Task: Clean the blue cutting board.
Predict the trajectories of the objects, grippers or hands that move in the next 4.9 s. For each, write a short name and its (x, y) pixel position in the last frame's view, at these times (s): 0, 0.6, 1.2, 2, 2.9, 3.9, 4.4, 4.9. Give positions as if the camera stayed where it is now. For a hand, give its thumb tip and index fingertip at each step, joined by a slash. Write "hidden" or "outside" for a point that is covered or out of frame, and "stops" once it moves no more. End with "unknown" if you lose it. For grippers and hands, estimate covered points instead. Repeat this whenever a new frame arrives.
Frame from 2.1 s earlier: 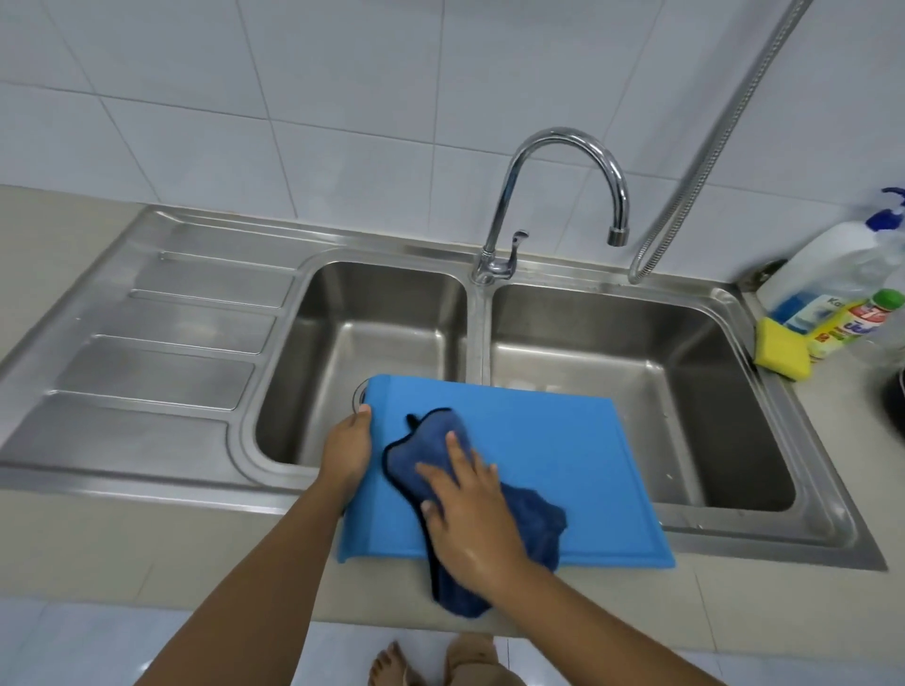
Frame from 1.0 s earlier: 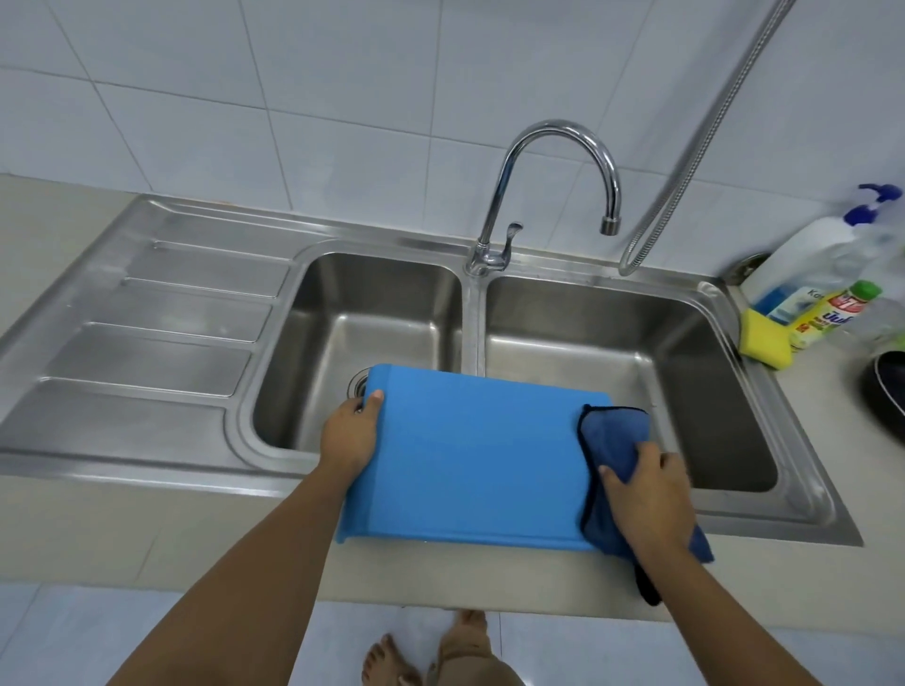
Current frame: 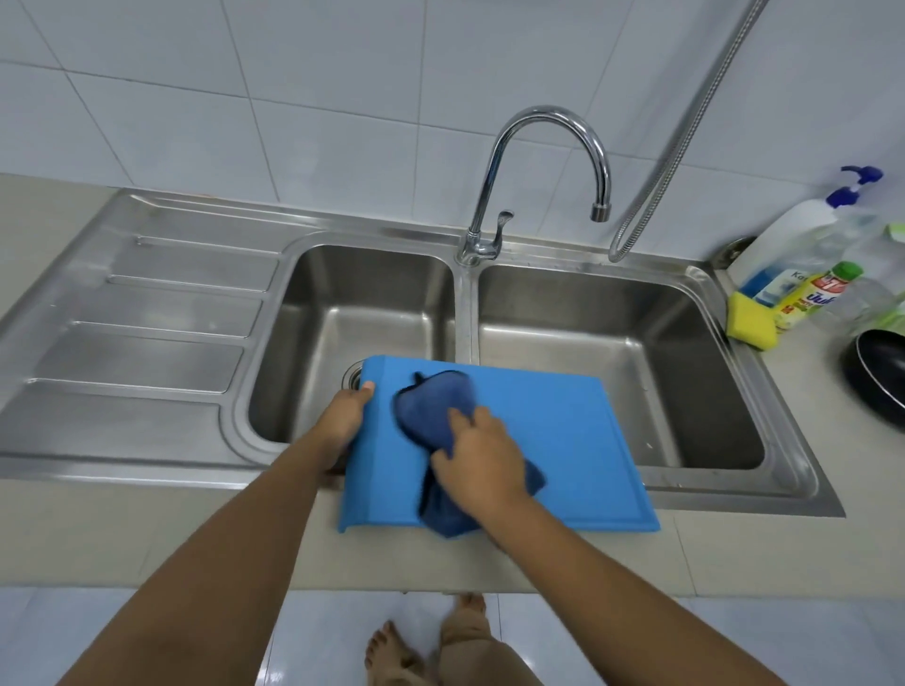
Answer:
blue cutting board: (495, 447) (492, 447) (483, 449) (615, 427) (754, 395) outside outside outside
dark blue cloth: (458, 453) (576, 470) (607, 467) (651, 440) outside outside outside outside
left hand: (371, 384)/(386, 408) (368, 380)/(370, 402) (375, 382)/(372, 406) (531, 344)/(522, 346) (654, 331)/(649, 339) (884, 309)/(844, 313) outside outside
right hand: (443, 447)/(456, 408) (593, 468)/(543, 470) (600, 455)/(620, 432) (663, 430)/(688, 404) outside outside outside outside

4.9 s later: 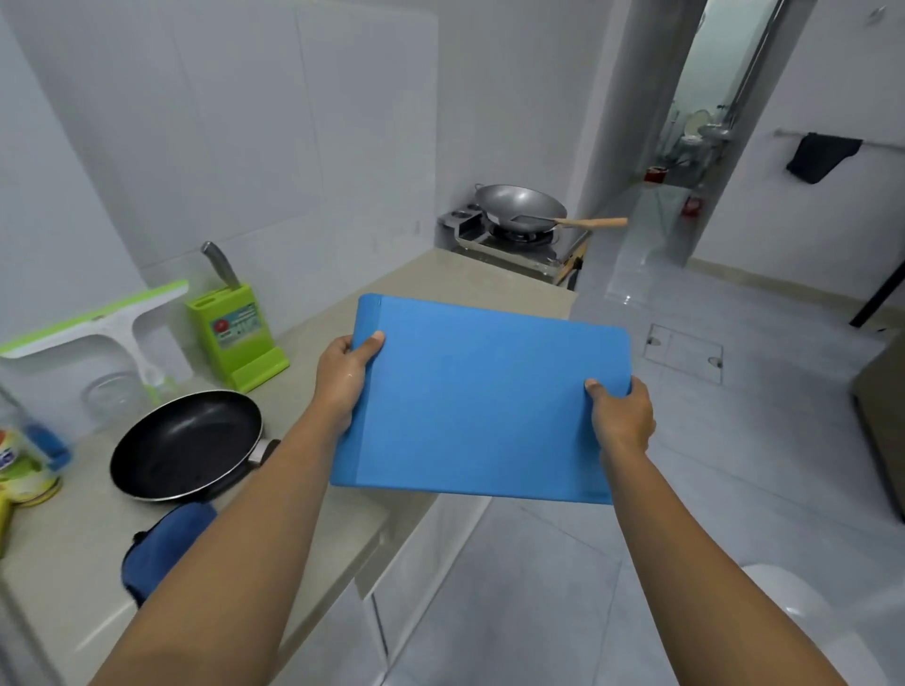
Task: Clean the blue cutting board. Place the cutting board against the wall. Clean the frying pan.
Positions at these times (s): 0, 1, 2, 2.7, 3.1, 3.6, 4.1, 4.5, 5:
blue cutting board: (485, 397) (388, 297) (330, 289) (327, 289) (323, 284) (323, 284) (323, 284) (323, 284) hidden
black frying pan: (187, 446) (187, 446) (187, 446) (187, 446) (187, 446) (187, 446) (198, 436) (181, 431) outside
left hand: (384, 333)/(374, 343) (321, 264)/(309, 275) (279, 284)/(264, 286) (281, 291)/(249, 290) (308, 317)/(289, 319) (272, 383)/(258, 388) (302, 451)/(277, 465) (264, 479)/(237, 490) outside
right hand: (594, 376)/(621, 380) (437, 254)/(451, 251) (364, 253)/(371, 244) (361, 257)/(370, 251) (368, 284)/(372, 273) (334, 341)/(329, 335) (247, 403)/(253, 398) (246, 415)/(228, 405) outside

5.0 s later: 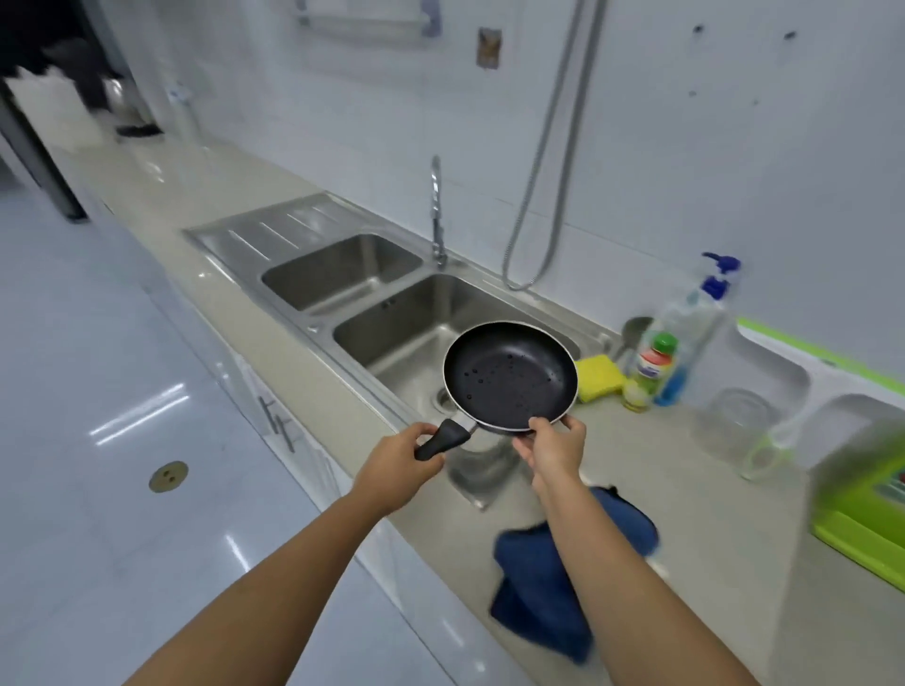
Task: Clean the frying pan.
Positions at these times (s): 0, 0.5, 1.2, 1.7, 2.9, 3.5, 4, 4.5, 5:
black frying pan: (511, 376) (415, 320) (419, 295) (423, 294) (424, 300) (425, 291) (423, 288) (456, 297) (489, 318)
left hand: (442, 456)/(438, 436) (337, 350)/(340, 340) (358, 303)/(354, 306) (358, 297)/(358, 299) (361, 306)/(362, 308) (360, 298)/(361, 302) (359, 295)/(360, 297) (391, 301)/(391, 305) (422, 321)/(416, 325)
right hand: (533, 424)/(554, 414) (417, 352)/(439, 352) (439, 276)/(461, 268) (418, 245)/(442, 229) (416, 289)/(412, 285) (410, 264)/(421, 228) (416, 254)/(438, 226) (482, 318)/(503, 307) (568, 361)/(593, 368)

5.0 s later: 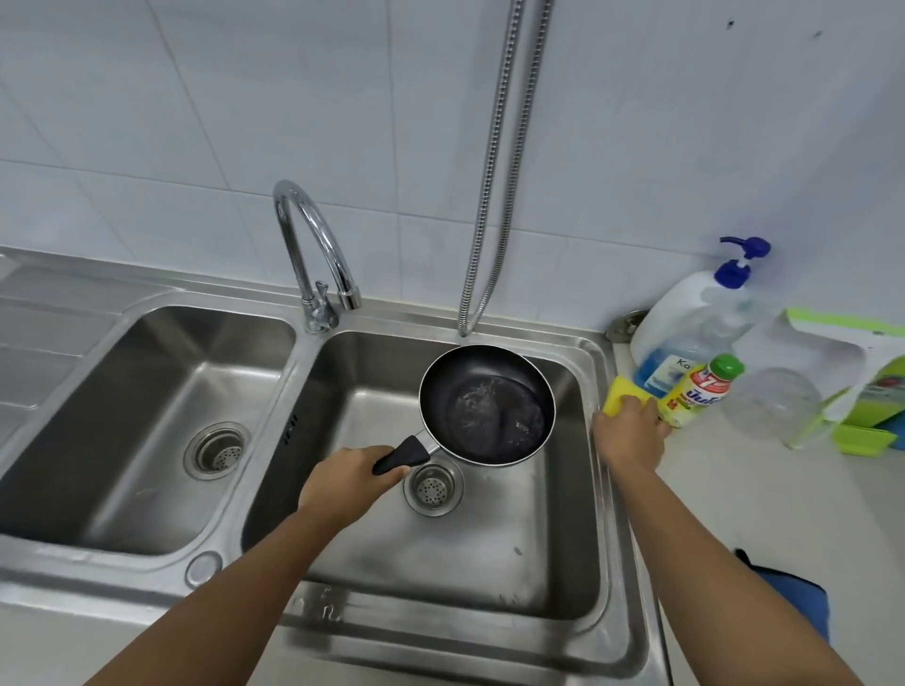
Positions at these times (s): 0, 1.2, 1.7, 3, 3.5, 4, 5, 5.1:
black frying pan: (486, 405) (261, 419) (249, 413) (252, 414) stops
yellow sponge: (626, 396) (279, 400) (260, 426) (222, 411) (258, 433) (239, 409) (296, 405) (291, 435)
left hand: (405, 464)/(394, 471) (161, 500)/(162, 493) (150, 494)/(154, 486) (164, 482)/(162, 474) (165, 479)/(155, 483) (165, 482)/(151, 489) (164, 473)/(165, 467) (165, 470)/(169, 462)
right hand: (603, 413)/(627, 405) (281, 426)/(284, 391) (267, 440)/(263, 424) (227, 430)/(225, 420) (260, 463)/(254, 411) (243, 412)/(242, 403) (304, 408)/(306, 408) (287, 436)/(307, 433)

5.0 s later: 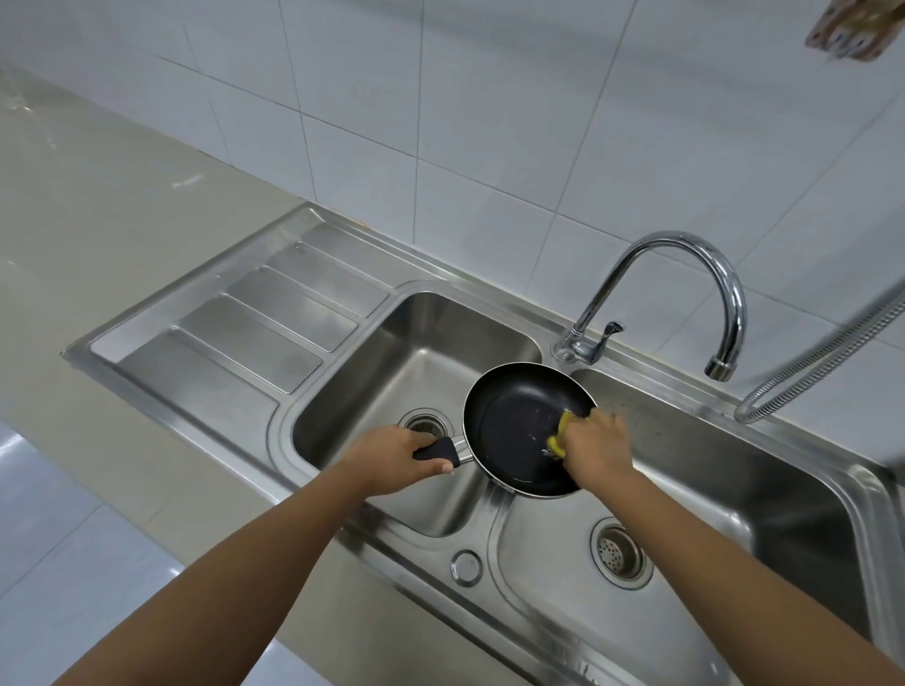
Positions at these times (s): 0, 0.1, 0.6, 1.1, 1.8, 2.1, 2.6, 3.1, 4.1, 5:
yellow sponge: (561, 434) (552, 463) (500, 406) (496, 435) (506, 455) (511, 396) (516, 473) (544, 393) (525, 445) (518, 402)
right hand: (569, 440)/(568, 440) (553, 464)/(560, 464) (512, 426)/(497, 407) (501, 450)/(494, 453) (502, 457)/(509, 468) (510, 409)/(508, 397) (516, 475)/(528, 489) (546, 409)/(544, 399) (521, 481)/(519, 442) (535, 417)/(527, 402)

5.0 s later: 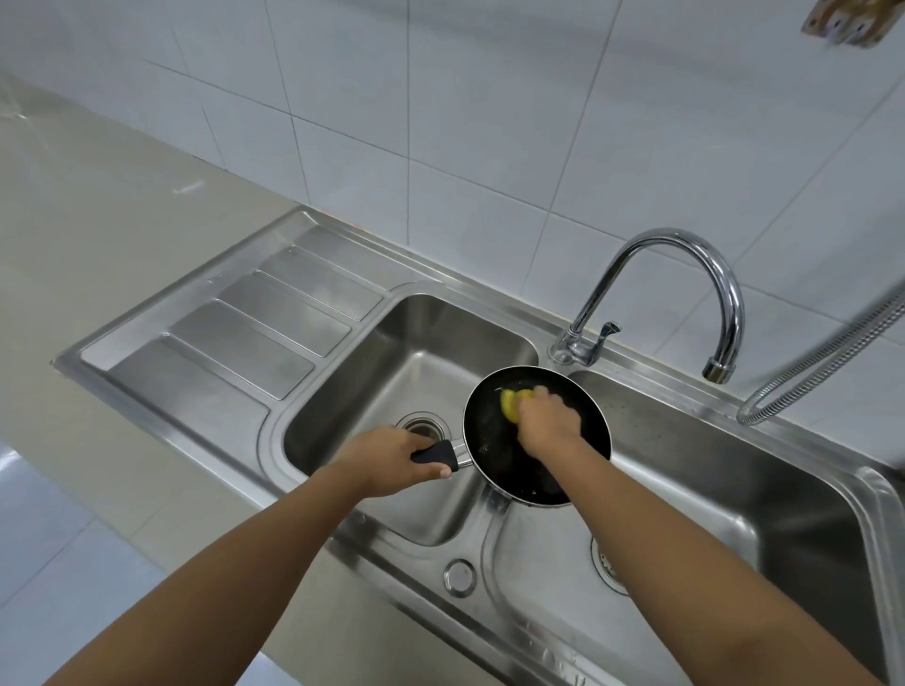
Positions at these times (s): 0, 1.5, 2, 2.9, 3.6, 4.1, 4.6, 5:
black frying pan: (537, 436) (536, 436) (537, 444) (683, 502) (789, 533) (765, 522) (746, 516) (723, 521)
yellow sponge: (513, 405) (535, 465) (524, 494) (711, 569) outside outside outside outside
left hand: (448, 465)/(433, 454) (449, 460)/(432, 452) (450, 466)/(423, 465) (577, 507)/(537, 496) (690, 555)/(627, 548) (677, 548)/(623, 548) (658, 539)/(611, 521) (605, 548)/(575, 523)
right hand: (530, 420)/(523, 404) (535, 467)/(547, 463) (527, 476)/(540, 493) (709, 570)/(713, 580) outside outside (798, 547)/(780, 523) (772, 548)/(767, 528)

